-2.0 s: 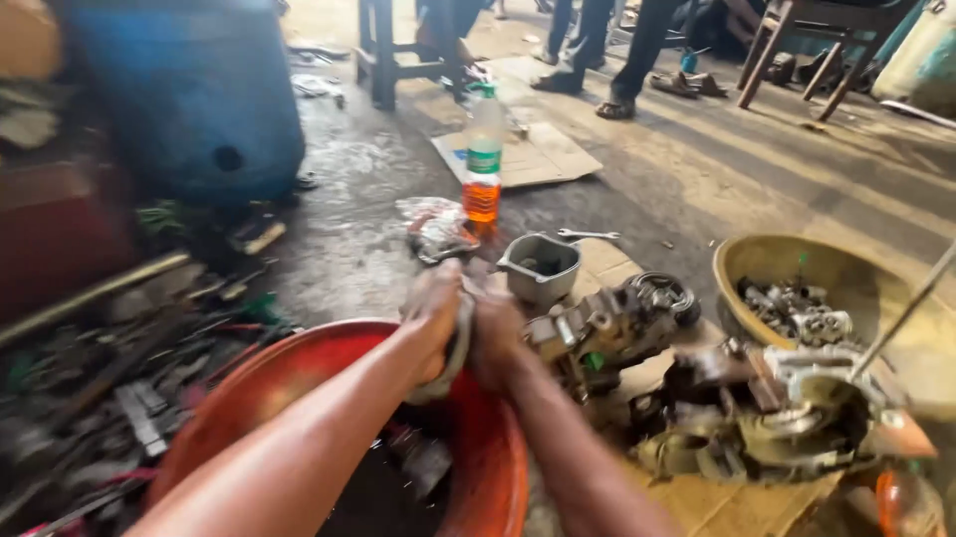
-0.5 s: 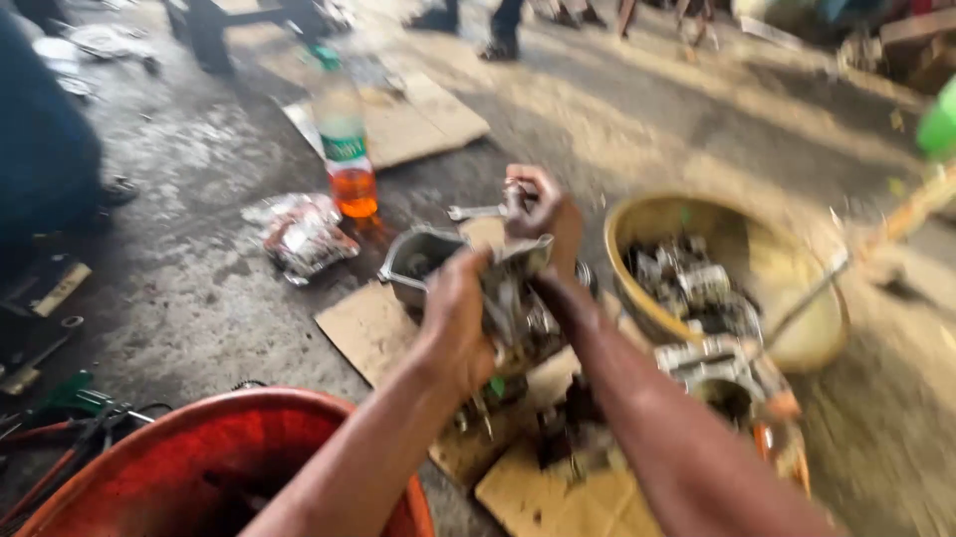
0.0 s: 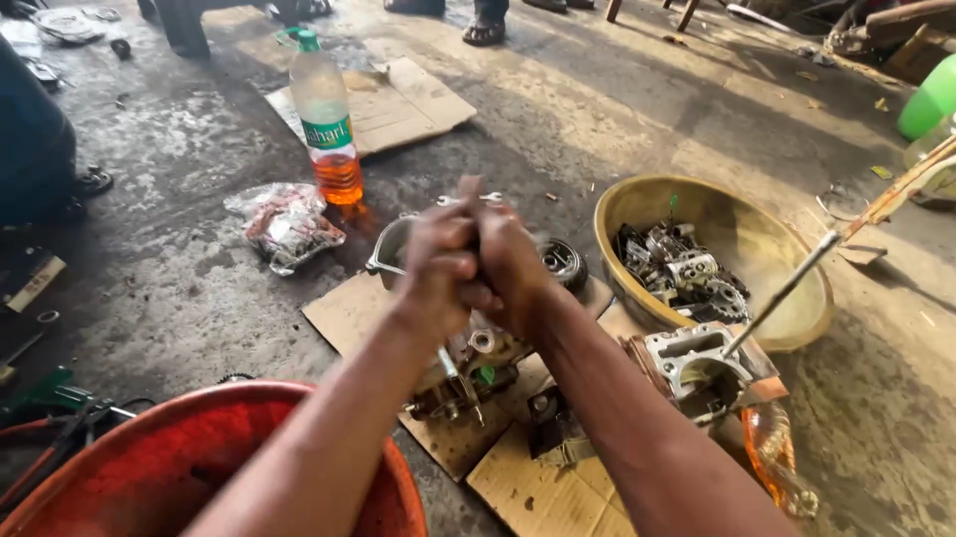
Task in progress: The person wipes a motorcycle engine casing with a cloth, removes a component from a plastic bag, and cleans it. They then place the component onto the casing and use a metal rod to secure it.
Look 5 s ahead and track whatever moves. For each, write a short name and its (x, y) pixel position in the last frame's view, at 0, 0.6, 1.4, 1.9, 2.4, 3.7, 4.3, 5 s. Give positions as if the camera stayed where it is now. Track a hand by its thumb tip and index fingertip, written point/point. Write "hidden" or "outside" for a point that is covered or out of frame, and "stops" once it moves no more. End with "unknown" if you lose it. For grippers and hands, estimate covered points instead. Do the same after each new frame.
dirty grey rag: (452, 264) (409, 251) hidden hidden hidden outside stops
clear plastic bag: (284, 224) (284, 224) (284, 224) (281, 187) (300, 163) outside outside outside
pink cloth: (287, 225) (287, 225) (287, 225) (287, 183) (311, 166) (847, 504) outside outside
left hand: (427, 197)/(451, 207) (413, 204)/(442, 204) (319, 244)/(308, 241) (302, 207)/(300, 200) (277, 145)/(260, 114) (857, 442)/(881, 486) outside outside
right hand: (460, 208)/(431, 226) (531, 157)/(433, 176) unknown

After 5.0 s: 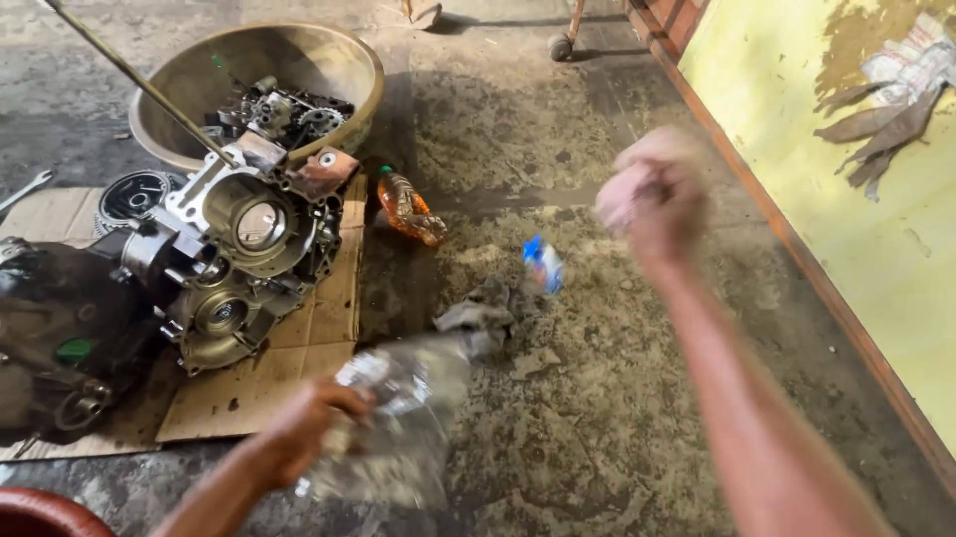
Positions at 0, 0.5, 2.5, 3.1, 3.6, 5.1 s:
clear plastic bag: (391, 421) (435, 475) (445, 457) stops
pink cloth: (642, 179) (494, 458) (580, 345) (648, 359) (556, 292) (494, 168)
dark metal engine casing half: (72, 343) (72, 343) hidden (421, 393) (428, 373) (416, 362)
small blue wrapper: (542, 265) (533, 228) stops
left hand: (369, 404)/(370, 407) (446, 420)/(444, 385) unknown
right hand: (648, 187)/(636, 173) (479, 478)/(470, 446) (593, 292)/(577, 297) (665, 308)/(636, 311) (564, 273)/(581, 264) (549, 121)/(486, 131)

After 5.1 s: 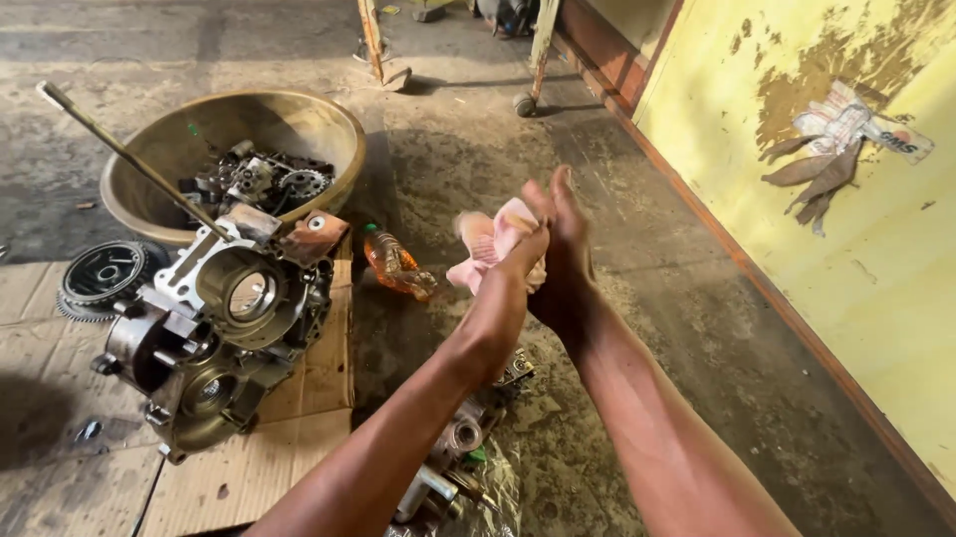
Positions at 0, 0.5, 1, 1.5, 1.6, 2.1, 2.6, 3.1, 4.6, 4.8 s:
pink cloth: (497, 246) (467, 248) (407, 293) (499, 341) (476, 363) (483, 377) (494, 391) (490, 377) (491, 376) (507, 385)
dark metal engine casing half: (460, 440) (460, 440) (460, 440) (460, 440) (437, 479) (441, 437) (449, 448) (450, 453) (464, 453) (464, 457)
left hand: (522, 232)/(530, 240) (479, 225)/(503, 231) (412, 232)/(445, 245) (432, 311)/(425, 308) (493, 405)/(451, 352) (483, 447)/(450, 405) (488, 446)/(461, 415) (487, 445)/(460, 416) (502, 438)/(460, 401) (507, 443)/(469, 396)
right hand: (543, 200)/(483, 209) (521, 184)/(494, 198) (427, 257)/(419, 248) (486, 341)/(477, 327) (484, 344)/(466, 335) (500, 393)/(484, 394) (500, 392)/(476, 374) (493, 362)/(483, 347) (493, 364)/(503, 360) (517, 392)/(507, 381)

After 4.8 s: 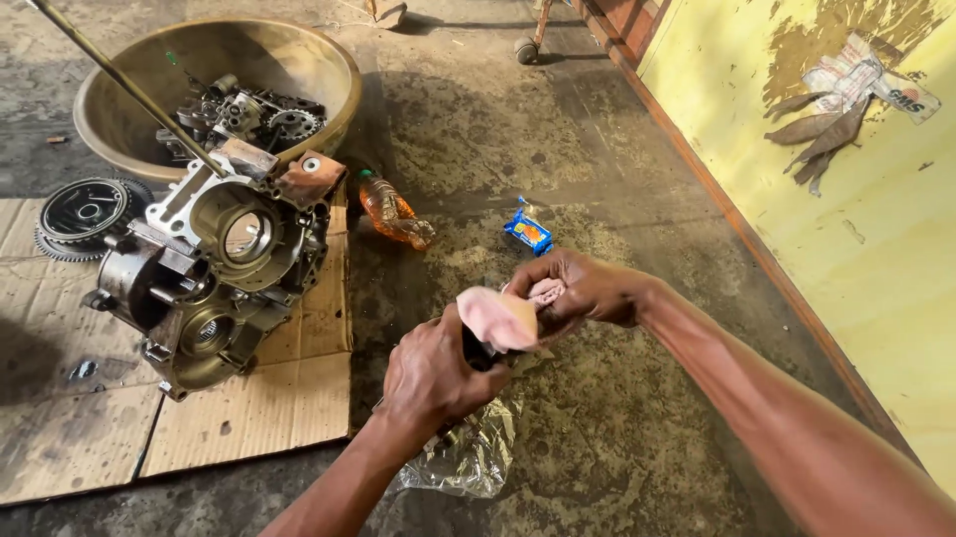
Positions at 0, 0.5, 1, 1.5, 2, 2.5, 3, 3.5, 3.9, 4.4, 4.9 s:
pink cloth: (505, 313) (517, 267) (516, 277) (510, 282) (516, 261) (552, 242) (511, 261) (541, 253) (523, 247) (529, 273) (585, 323)
dark metal engine casing half: (466, 373) (477, 352) (476, 349) (502, 327) (503, 320) (499, 321) (501, 319) (499, 322) (498, 321) (498, 317) (460, 372)
left hand: (503, 369)/(464, 324) (500, 362)/(459, 336) (495, 357)/(454, 340) (536, 338)/(476, 285) (540, 323)/(494, 282) (538, 327)/(491, 288) (539, 323)/(494, 283) (537, 326)/(495, 286) (537, 325)/(495, 288) (537, 324)/(482, 268) (499, 249)/(512, 262)
right hand: (515, 320)/(505, 310) (524, 264)/(533, 241) (504, 265)/(507, 256) (506, 272)/(502, 274) (507, 251)/(511, 244) (519, 254)/(532, 241) (496, 267)/(497, 257) (525, 249)/(537, 247) (508, 254)/(509, 254) (544, 294)/(523, 294) (559, 333)/(556, 287)

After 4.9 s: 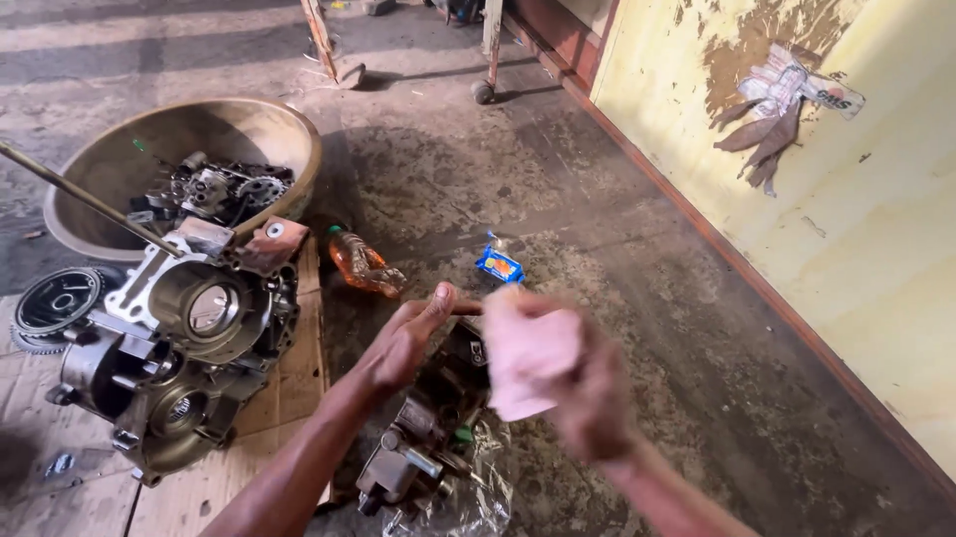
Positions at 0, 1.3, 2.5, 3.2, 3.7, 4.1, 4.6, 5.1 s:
pink cloth: (530, 355) (465, 363) (507, 402) (444, 405) (449, 459) (427, 455) (473, 438) (421, 470)
dark metal engine casing half: (426, 418) (466, 468) (446, 431) (447, 410) (444, 415) (433, 408) (433, 415) (430, 405)
left hand: (444, 293)/(468, 301) (465, 396)/(410, 339) (416, 359)/(397, 361) (430, 364)/(408, 353) (418, 368)/(403, 352) (429, 377)/(413, 365) (432, 376)/(415, 360) (422, 362)/(402, 353)
right hand: (507, 368)/(500, 323) (490, 375)/(473, 363) (497, 402)/(491, 396) (425, 435)/(411, 405) (477, 506)/(456, 469) (421, 498)/(414, 458) (477, 445)/(468, 449) (417, 504)/(401, 452)

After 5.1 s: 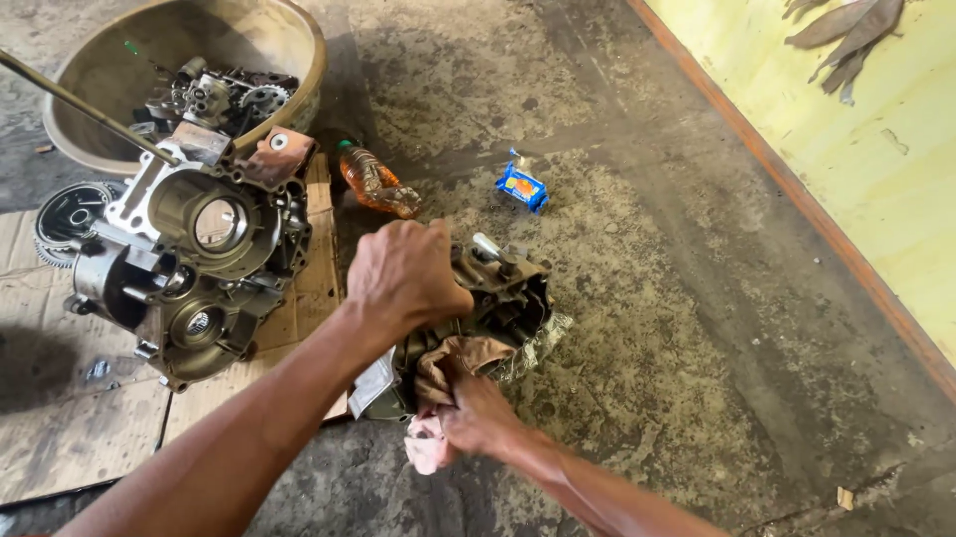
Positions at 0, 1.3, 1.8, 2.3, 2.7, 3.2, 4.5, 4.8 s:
pink cloth: (445, 391) hidden (493, 319) (459, 325) (463, 339) (411, 401) (554, 341) (537, 322)
left hand: (447, 283)/(426, 273) (425, 274)/(413, 257) (437, 277)/(420, 254) (439, 272)/(425, 256) (451, 273)/(433, 253) (447, 269)/(431, 249) (435, 271)/(422, 249) (436, 271)/(421, 250)
right hand: (441, 423)/(426, 373) (473, 375)/(451, 335) (483, 371)/(471, 335) (472, 330)/(455, 317) (437, 369)/(420, 355) (444, 368)/(436, 363) (521, 356)/(508, 335) (495, 352)/(493, 312)

